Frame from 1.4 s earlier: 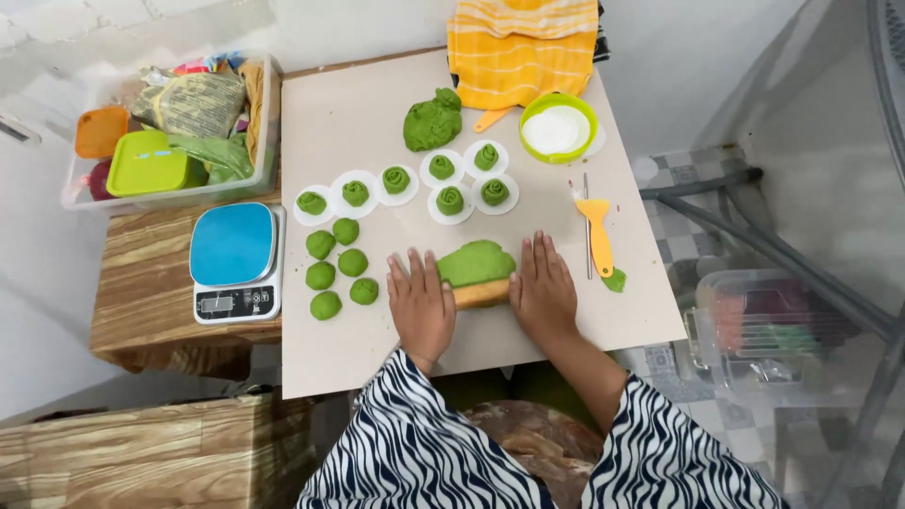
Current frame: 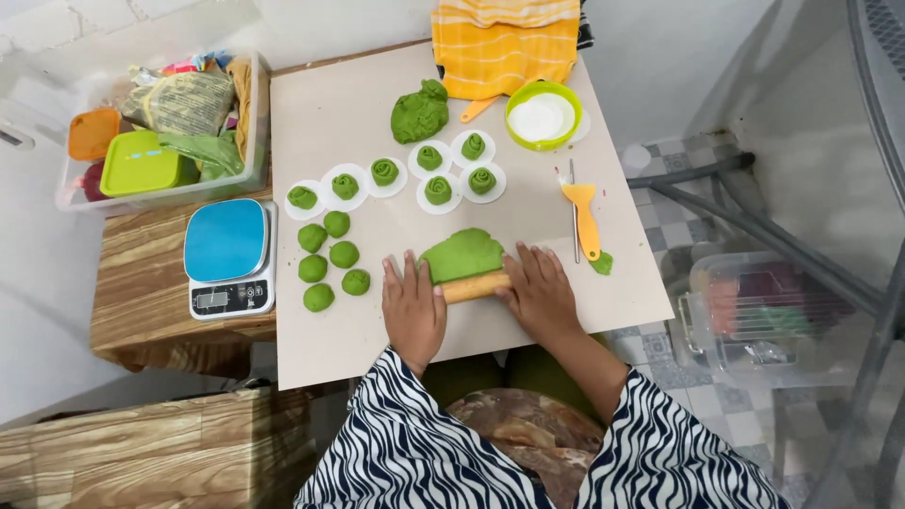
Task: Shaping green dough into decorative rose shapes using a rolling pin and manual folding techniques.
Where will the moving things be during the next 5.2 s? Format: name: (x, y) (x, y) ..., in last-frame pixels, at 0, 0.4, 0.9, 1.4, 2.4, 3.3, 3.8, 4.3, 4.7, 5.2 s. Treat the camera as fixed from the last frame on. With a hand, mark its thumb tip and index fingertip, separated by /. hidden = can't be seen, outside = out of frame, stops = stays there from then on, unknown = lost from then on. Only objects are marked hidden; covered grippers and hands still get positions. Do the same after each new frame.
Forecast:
wooden rolling pin: (474, 287) (478, 263) (551, 215) (547, 212) (552, 225) (552, 225) (552, 225) (552, 225) (552, 225) (529, 203)
flattened green dough sheet: (462, 257) (462, 257) (462, 257) (460, 257) (452, 263) (455, 284) (451, 283) (460, 251) (465, 258) (467, 261)
left hand: (437, 290)/(424, 262) (477, 281)/(452, 244) (534, 302)/(539, 268) (485, 278)/(479, 245) (438, 272)/(415, 250) (438, 284)/(435, 280) (416, 257)/(423, 252) (477, 274)/(459, 243) (481, 283)/(459, 250) (466, 287)/(434, 253)
right hand: (496, 291)/(507, 255) (510, 297)/(528, 275) (557, 277)/(578, 254) (553, 270)/(575, 249) (459, 220)/(462, 233) (474, 265)/(469, 268) (491, 267)/(480, 261) (481, 268)/(494, 231) (490, 266)/(503, 230) (549, 251)/(552, 221)

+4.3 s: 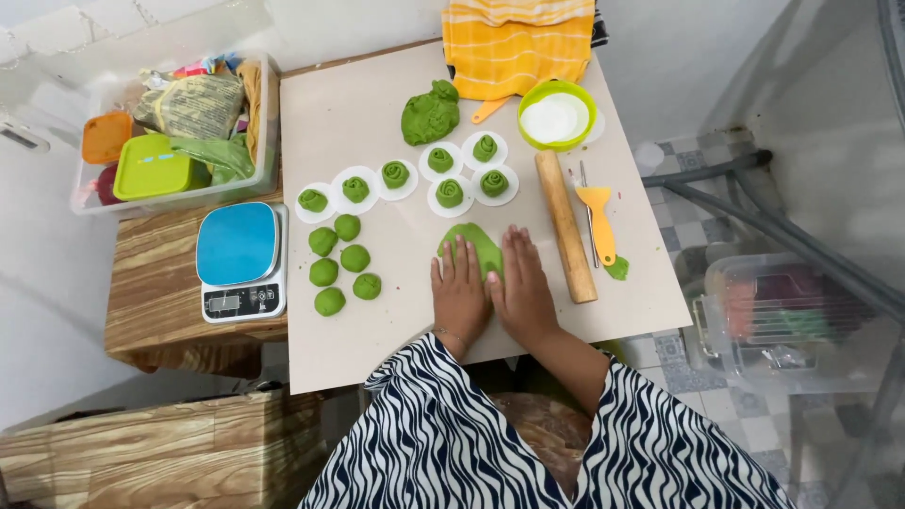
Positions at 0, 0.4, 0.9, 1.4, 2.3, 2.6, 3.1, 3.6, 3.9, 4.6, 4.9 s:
wooden rolling pin: (564, 226) (564, 226) (541, 205) (476, 269) (476, 257) (472, 237) (477, 217) (476, 236) (474, 229) (479, 255) (488, 270)
left hand: (488, 277)/(470, 245) (491, 287)/(469, 252) (477, 291)/(445, 256) (453, 258)/(427, 225) (449, 247)/(418, 224) (436, 209)/(407, 188) (430, 176)/(398, 155) (436, 218)/(408, 193) (434, 203)/(404, 179) (443, 214)/(414, 188) (454, 237)/(423, 214)
right hand: (493, 272)/(505, 234) (501, 270)/(515, 233) (562, 255)/(565, 223) (499, 253)/(501, 225) (495, 229)/(506, 191) (491, 188)/(508, 152) (484, 153)/(499, 118) (490, 192)/(507, 157) (484, 179)/(500, 144) (504, 176)/(517, 144) (515, 216)/(528, 181)

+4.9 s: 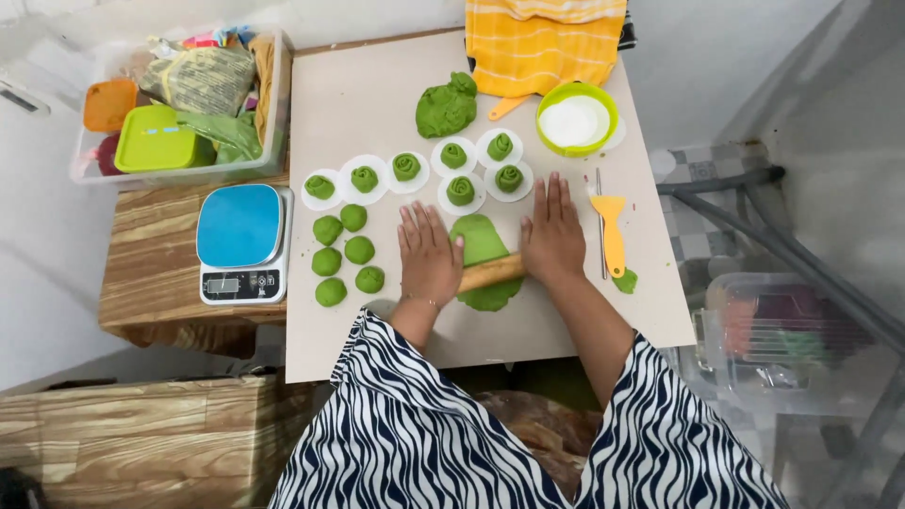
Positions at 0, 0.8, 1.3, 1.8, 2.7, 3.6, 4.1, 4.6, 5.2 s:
wooden rolling pin: (492, 271) (505, 293) (506, 295) (507, 304) (570, 222) (574, 229) stops
flattened green dough sheet: (485, 263) (485, 263) (485, 263) (485, 263) (485, 263) (470, 261) (469, 277) (495, 308) (480, 269)
left hand: (460, 237)/(431, 210) (473, 284)/(447, 254) (473, 295)/(447, 262) (475, 311)/(446, 274) (521, 301)/(508, 264) (475, 290)/(450, 259) (470, 291)/(432, 258) (480, 316)/(479, 302) (434, 271)/(423, 254)
right hand: (524, 219)/(540, 184) (542, 268)/(549, 235) (540, 274)/(547, 241) (529, 323)/(539, 296) (567, 275)/(588, 254) (472, 224)/(481, 216) (481, 242)/(476, 241) (523, 281)/(510, 280) (515, 277)/(526, 247)

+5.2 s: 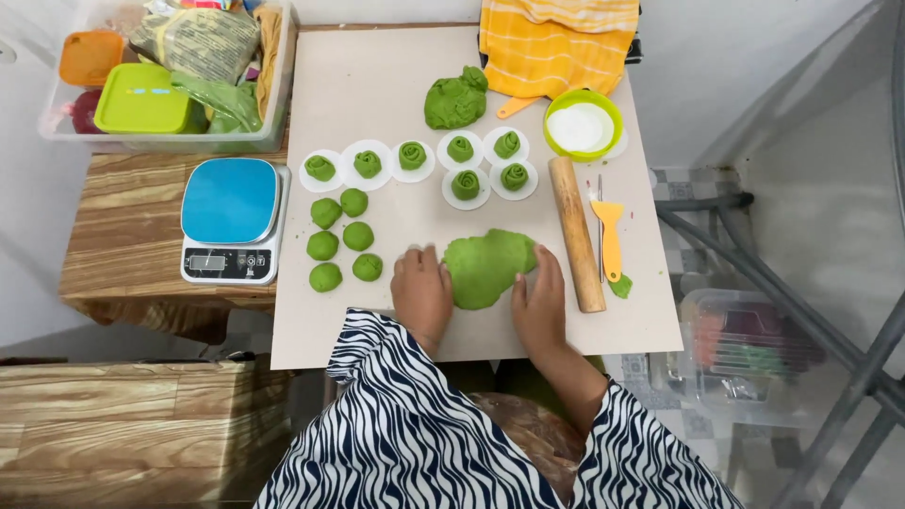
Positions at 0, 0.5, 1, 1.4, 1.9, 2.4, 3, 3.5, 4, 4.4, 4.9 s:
left hand: (442, 266)/(431, 248) (480, 291)/(466, 253) (495, 293)/(471, 252) (495, 292)/(473, 250) (520, 296)/(512, 259) (630, 323)/(633, 289) (626, 319)/(626, 294) (555, 293)/(562, 260) (476, 269)/(472, 251) (459, 262)/(461, 252) (449, 263)/(456, 254)
right hand: (524, 278)/(536, 248) (472, 268)/(481, 235) (620, 246)/(636, 239) (621, 291)/(625, 276) (620, 297)/(626, 286) (633, 296)/(631, 295) (628, 310)/(626, 303) (615, 286)/(599, 290) (507, 250)/(497, 250) (494, 258)/(486, 257) (509, 262)/(500, 246)

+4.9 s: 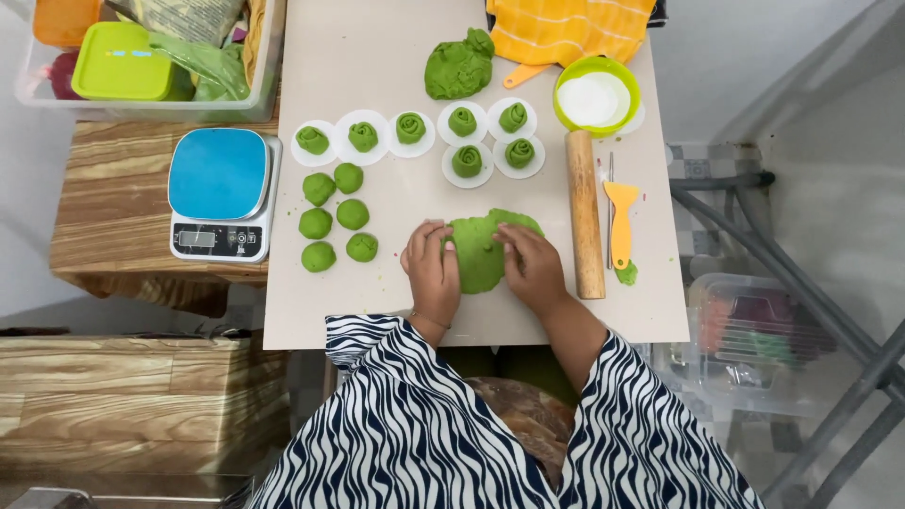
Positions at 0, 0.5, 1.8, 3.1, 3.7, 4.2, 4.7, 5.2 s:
orange dough scraper: (621, 221) (621, 221) (591, 217) (513, 225) (555, 213) (511, 254) (498, 246) (529, 270)
left hand: (445, 244)/(453, 234) (454, 249)/(461, 239) (464, 257)/(471, 248) (481, 254)/(486, 253) (473, 257)/(479, 253) (462, 272)/(448, 239) stops
right hand: (508, 244)/(499, 226) (575, 231)/(575, 215) (590, 218)/(600, 219) (513, 215)/(508, 222) (567, 199)/(561, 208) (513, 248)/(514, 230) (489, 250)/(492, 241) (536, 256)/(537, 249)

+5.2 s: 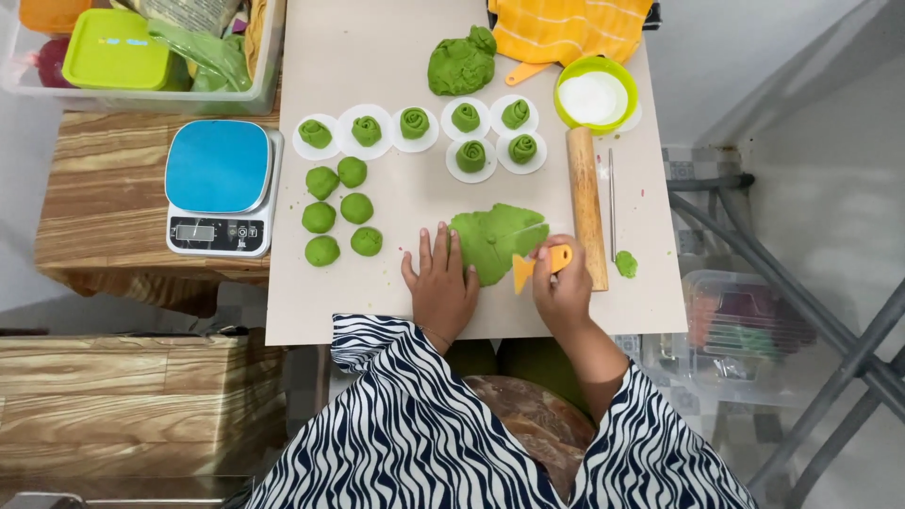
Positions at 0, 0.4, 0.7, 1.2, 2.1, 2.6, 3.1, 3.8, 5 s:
orange dough scraper: (539, 264) (492, 200) (489, 205) (475, 182) (472, 238) (425, 264) (568, 202) (630, 216) (632, 222)
left hand: (471, 267)/(455, 234) (469, 266)/(453, 231) (468, 266)/(449, 231) (460, 268)/(443, 231) (465, 278)/(420, 230) (436, 281)/(390, 240) (468, 267)/(438, 227) (480, 269)/(455, 231) (498, 214)/(507, 191)
right hand: (548, 250)/(549, 242) (494, 190)/(500, 181) (489, 198)/(491, 190) (470, 181)/(473, 174) (469, 231)/(475, 234) (430, 267)/(421, 262) (564, 207)/(567, 200) (612, 236)/(620, 234) (521, 219)/(522, 217)

